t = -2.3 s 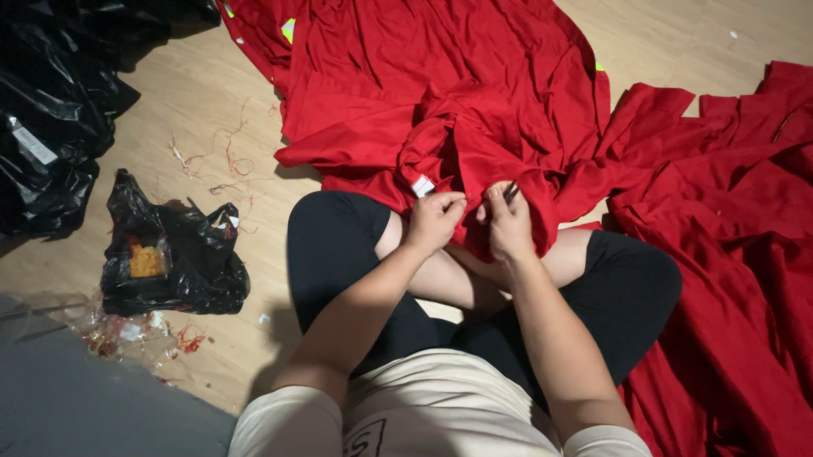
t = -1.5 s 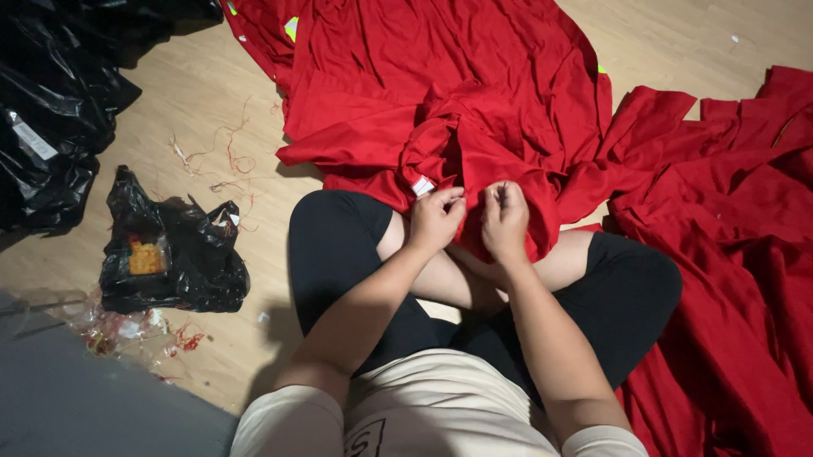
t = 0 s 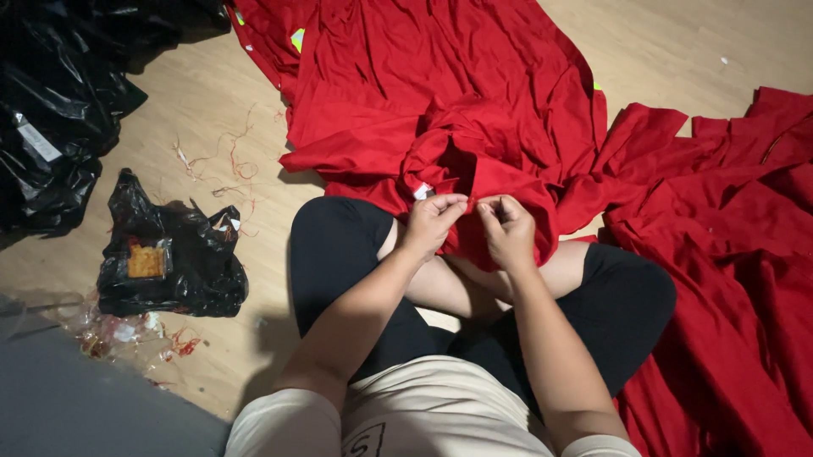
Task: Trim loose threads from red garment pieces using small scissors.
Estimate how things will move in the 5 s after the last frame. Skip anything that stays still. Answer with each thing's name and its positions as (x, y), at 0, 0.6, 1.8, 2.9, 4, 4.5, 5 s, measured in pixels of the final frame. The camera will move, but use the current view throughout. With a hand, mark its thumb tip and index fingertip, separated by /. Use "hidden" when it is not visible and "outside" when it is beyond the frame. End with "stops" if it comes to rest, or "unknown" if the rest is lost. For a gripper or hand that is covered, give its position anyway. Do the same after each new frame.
small black thread scissors: (499, 212) (487, 219) (489, 220) (483, 217) (491, 206) (478, 205) (470, 202)
left hand: (464, 204)/(468, 195) (472, 214)/(477, 212) (464, 205)/(468, 202) (466, 206)/(470, 204) (466, 204)/(460, 190) stops
right hand: (479, 206)/(478, 207) (483, 217)/(485, 216) (475, 209)/(475, 205) (479, 214)/(480, 212) (487, 223)/(487, 198) (472, 214)/(472, 204) (475, 211)/(473, 198)

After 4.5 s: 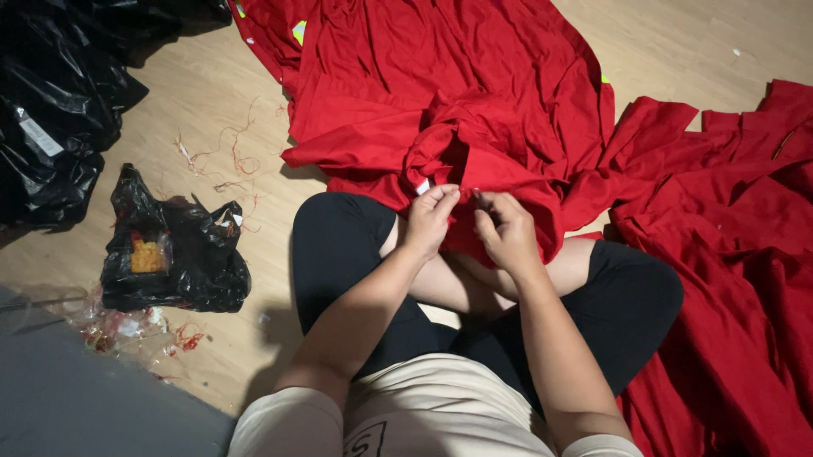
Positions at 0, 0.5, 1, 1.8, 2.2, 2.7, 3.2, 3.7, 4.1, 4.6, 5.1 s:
small black thread scissors: (483, 202) (474, 199) (480, 199) (537, 221) (535, 211) (606, 184) (586, 193) (603, 185) (575, 191) (594, 190) (578, 191)
red work garment with white label: (442, 116) (441, 114) (442, 115) (454, 108) (465, 99) (471, 91) (486, 84) (483, 86) (486, 84) stops
left hand: (457, 192)/(462, 188) (460, 193)/(463, 186) (465, 197)/(468, 190) (492, 204)/(495, 205) (527, 188)/(530, 190) (548, 175)/(547, 174) (559, 176)/(561, 177) (558, 182)/(561, 183) (564, 184)/(568, 182) (561, 175)/(566, 175) (561, 182)/(566, 184)
right hand: (476, 210)/(476, 201) (479, 207)/(477, 194) (481, 204)/(480, 192) (521, 213)/(519, 204) (537, 197)/(538, 193) (593, 172)/(576, 177) (572, 189)/(574, 182) (583, 183)/(576, 185) (569, 194)/(577, 188) (580, 180)/(581, 174) (571, 187)/(572, 187)

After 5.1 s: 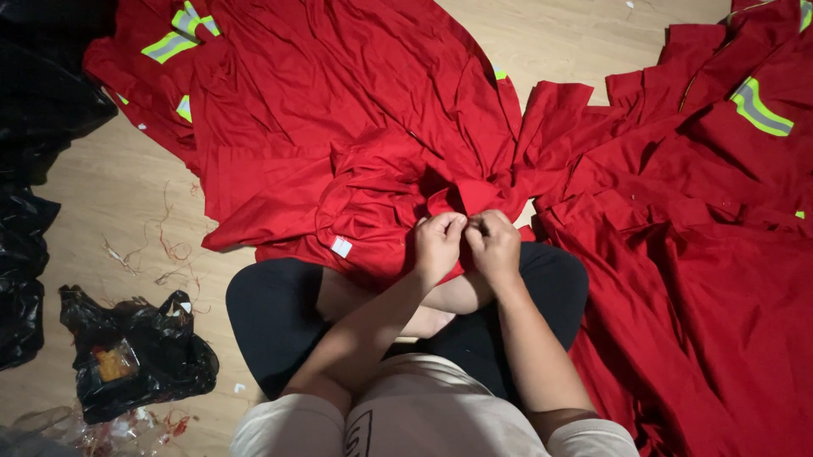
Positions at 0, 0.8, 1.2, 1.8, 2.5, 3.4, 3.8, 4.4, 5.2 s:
small black thread scissors: (476, 226) (473, 229) (493, 221) (479, 226) (477, 223) (498, 217) (472, 226) (432, 259) (412, 266)
red work garment with white label: (368, 142) (368, 143) (366, 143) (366, 145) (365, 147) (365, 147) (363, 152) (358, 157) (345, 161)
left hand: (461, 219)/(465, 221) (462, 220)/(465, 221) (452, 216)/(458, 215) (459, 220)/(462, 217) (459, 226)/(463, 224) (461, 238)/(455, 217) (440, 227)/(445, 223) (397, 223)/(395, 223) (406, 223)/(409, 239)
right hand: (470, 223)/(471, 223) (469, 225)/(469, 220) (481, 215)/(480, 217) (466, 221)/(464, 213) (473, 222)/(472, 224) (481, 211)/(475, 219) (466, 217)/(451, 189) (434, 239)/(432, 236) (409, 243)/(415, 247)

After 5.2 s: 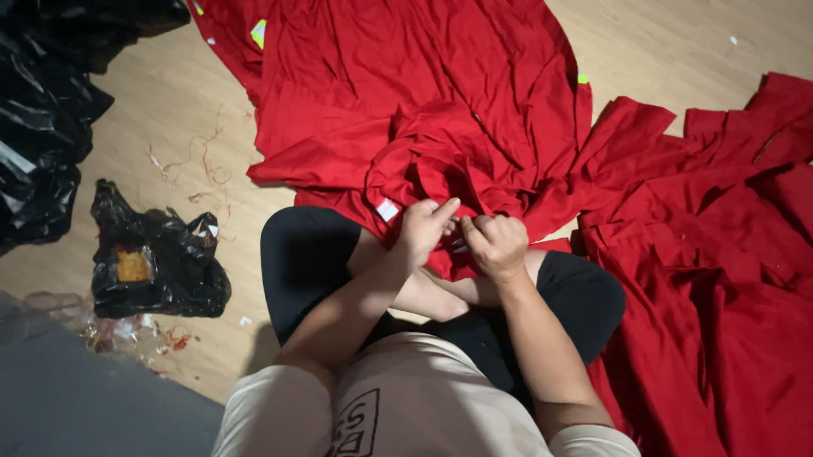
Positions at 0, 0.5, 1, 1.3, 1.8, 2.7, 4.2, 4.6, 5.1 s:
small black thread scissors: (460, 242) (471, 235) (474, 240) (486, 210) (503, 221) (514, 214) (483, 221) stops
left hand: (457, 200)/(454, 217) (439, 207)/(439, 211) (472, 210)/(468, 212) (462, 206)/(460, 188) (470, 197)/(469, 193) (474, 210)/(475, 205) (474, 212)/(467, 195) stops
right hand: (464, 218)/(467, 224) (473, 212)/(477, 217) (471, 218)/(475, 224) (481, 199)/(478, 196) (489, 211)/(487, 202) (505, 206)/(499, 212) (484, 232)/(490, 219) stops

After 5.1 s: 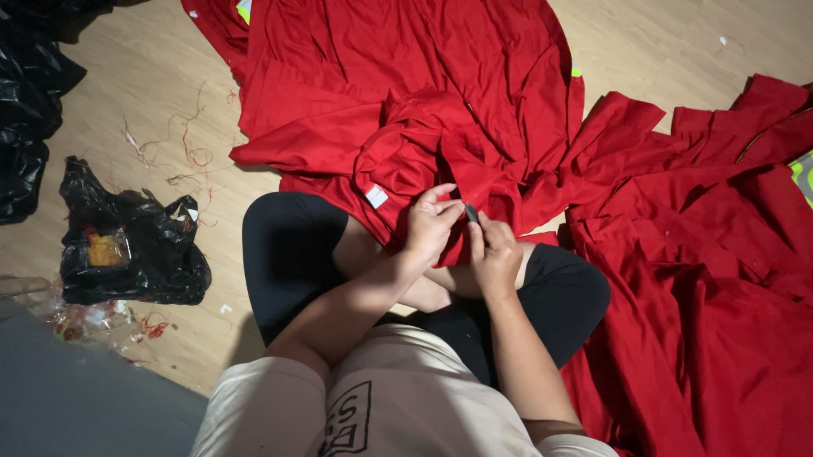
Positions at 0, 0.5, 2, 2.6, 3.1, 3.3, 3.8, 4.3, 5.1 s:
small black thread scissors: (473, 215) (474, 213) (473, 216) (471, 214) (477, 221) (475, 214) (473, 218) (488, 221) (497, 218)
left hand: (462, 205)/(455, 184) (462, 207)/(449, 174) (461, 203)/(437, 170) (462, 204)/(441, 172) (461, 203)/(441, 172) (461, 203)/(435, 171) (464, 202)/(443, 171) (468, 213)/(449, 174) (465, 216)/(451, 179)
right hand: (473, 223)/(478, 213) (474, 223)/(481, 212) (472, 226)/(481, 214) (473, 223)/(473, 215) (484, 220)/(473, 219) (475, 223)/(479, 211) (478, 223)/(473, 215) (477, 212)/(480, 202) (488, 209)/(487, 211)

